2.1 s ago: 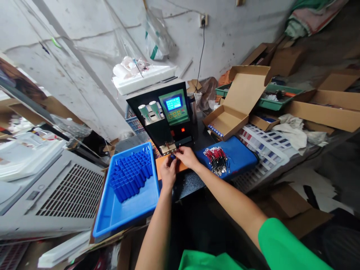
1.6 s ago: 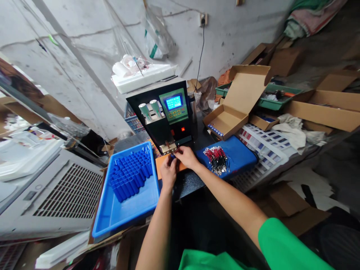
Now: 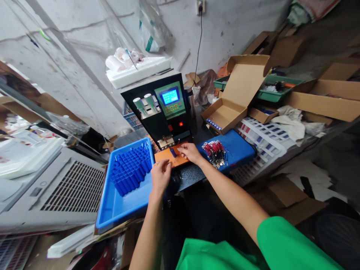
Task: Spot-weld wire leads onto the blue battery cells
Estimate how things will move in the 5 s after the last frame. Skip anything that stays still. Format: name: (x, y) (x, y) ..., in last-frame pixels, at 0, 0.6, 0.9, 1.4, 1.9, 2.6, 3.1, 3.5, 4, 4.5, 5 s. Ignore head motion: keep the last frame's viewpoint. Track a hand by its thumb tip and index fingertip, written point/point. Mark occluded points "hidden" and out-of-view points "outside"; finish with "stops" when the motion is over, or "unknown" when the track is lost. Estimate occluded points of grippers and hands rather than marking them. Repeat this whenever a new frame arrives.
blue battery cell: (173, 152) (172, 152) (173, 153) (173, 157) (171, 153) (171, 153) (171, 153) (171, 153) (171, 152) (171, 155) (207, 116)
red and black wire lead: (179, 151) (175, 158) (176, 156) (182, 153) (178, 150) (173, 151) (174, 150) (174, 150) (174, 149) (174, 150) (211, 111)
left hand: (170, 162)/(170, 160) (175, 160)/(175, 162) (174, 162)/(175, 159) (176, 158)/(176, 153) (175, 154)/(175, 152) (174, 154)/(174, 151) (173, 154)/(173, 151) (173, 154)/(173, 152) (173, 154)/(174, 152) (175, 154)/(175, 152) (178, 153)/(175, 151)
right hand: (177, 148)/(181, 152) (175, 158)/(175, 158) (177, 154)/(178, 155) (179, 147)/(182, 151) (177, 145)/(179, 149) (170, 147)/(173, 150) (171, 148)/(173, 149) (169, 147)/(173, 149) (170, 146)/(173, 149) (171, 151)/(173, 152) (207, 111)/(206, 113)

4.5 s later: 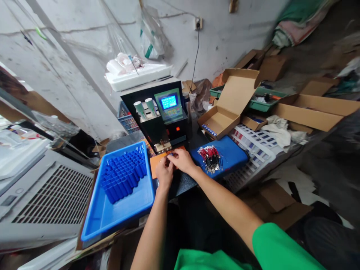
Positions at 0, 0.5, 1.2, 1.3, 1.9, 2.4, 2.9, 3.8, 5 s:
blue battery cell: (168, 160) (203, 122) hidden hidden hidden hidden hidden hidden hidden
red and black wire lead: (170, 155) (207, 118) hidden hidden hidden hidden hidden (174, 173) (183, 176)
left hand: (171, 159)/(171, 157) (174, 158)/(171, 156) (175, 158)/(170, 155) (175, 158)/(170, 155) (176, 157)/(171, 154) (176, 159)/(172, 155) (175, 160)/(172, 156) (175, 179)/(177, 177) (140, 184)/(139, 180)
right hand: (168, 155)/(169, 157) (203, 118)/(202, 120) (195, 120)/(198, 124) (195, 120)/(198, 124) (212, 130)/(212, 133) (218, 148)/(216, 151) (219, 141)/(217, 143) (174, 173)/(177, 173) (176, 181)/(179, 183)

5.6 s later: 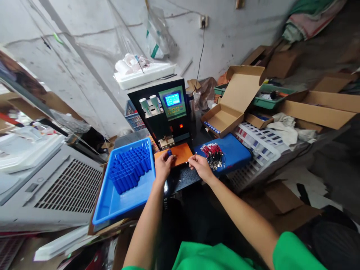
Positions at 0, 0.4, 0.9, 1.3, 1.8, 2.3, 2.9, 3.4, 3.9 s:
red and black wire lead: (188, 161) (180, 151) (174, 148) (173, 149) (173, 148) (174, 149) (176, 152) (179, 152) (175, 157)
right hand: (187, 159)/(189, 162) (180, 146)/(180, 149) (172, 146)/(172, 148) (172, 147)/(172, 148) (172, 147)/(172, 149) (173, 148)/(175, 151) (174, 151)/(178, 153) (175, 149)/(179, 153) (174, 156)/(176, 157)

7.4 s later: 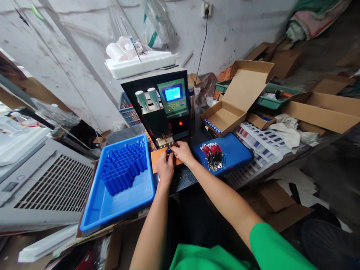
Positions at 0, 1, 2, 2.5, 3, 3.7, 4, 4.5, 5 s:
blue battery cell: (168, 152) (177, 149) (203, 118) hidden hidden hidden hidden hidden hidden
left hand: (171, 153)/(171, 151) (175, 155)/(171, 150) (174, 155)/(172, 149) (176, 154)/(174, 150) (176, 154)/(174, 150) (176, 155)/(174, 151) (176, 155)/(174, 151) (179, 156)/(176, 151) (200, 161)/(199, 157)

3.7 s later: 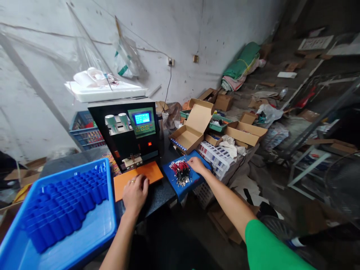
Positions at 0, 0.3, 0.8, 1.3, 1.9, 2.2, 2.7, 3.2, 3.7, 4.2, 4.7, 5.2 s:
blue battery cell: hidden hidden hidden hidden hidden hidden hidden hidden hidden hidden (93, 213) (136, 180)
red and black wire lead: hidden hidden hidden hidden (177, 172) (186, 161) (172, 166) (156, 187) (146, 208) (153, 213) (155, 202) (162, 185)
left hand: (147, 179)/(145, 175) (147, 179)/(145, 175) (150, 179)/(147, 175) (172, 181)/(170, 178) (171, 178)/(172, 177) (157, 192)/(156, 189) (156, 196)/(156, 192) (156, 194)/(157, 195) (145, 209)/(146, 214) (77, 237)/(77, 219) (100, 209)/(96, 208) (142, 178)/(142, 177)
right hand: (188, 161)/(189, 165) (192, 163)/(193, 167) (181, 165)/(182, 168) (174, 177)/(175, 179) (178, 172)/(178, 174) (186, 155)/(186, 160) (170, 165)/(172, 170) (156, 185)/(157, 188) (145, 207)/(148, 207) (148, 211)/(153, 214) (152, 201)/(156, 204) (161, 183)/(163, 186)

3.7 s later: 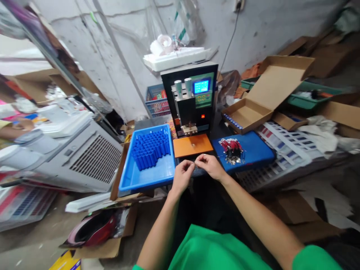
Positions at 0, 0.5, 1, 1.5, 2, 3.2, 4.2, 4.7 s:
blue battery cell: hidden hidden (159, 154) (186, 140) hidden (187, 139) (191, 139) (192, 138)
red and black wire lead: (195, 163) (199, 169) (201, 161) (209, 150) (195, 135) (193, 134) (196, 140) (196, 142)
left hand: (194, 164)/(194, 167) (151, 165)/(150, 155) (163, 153)/(161, 152) (192, 140)/(191, 139) unknown
right hand: (194, 162)/(196, 163) (196, 166)/(199, 170) (200, 160)/(202, 163) (208, 148)/(209, 151) (195, 132)/(195, 135) (191, 133)/(191, 135) (194, 136)/(197, 140) (195, 138)/(197, 141)

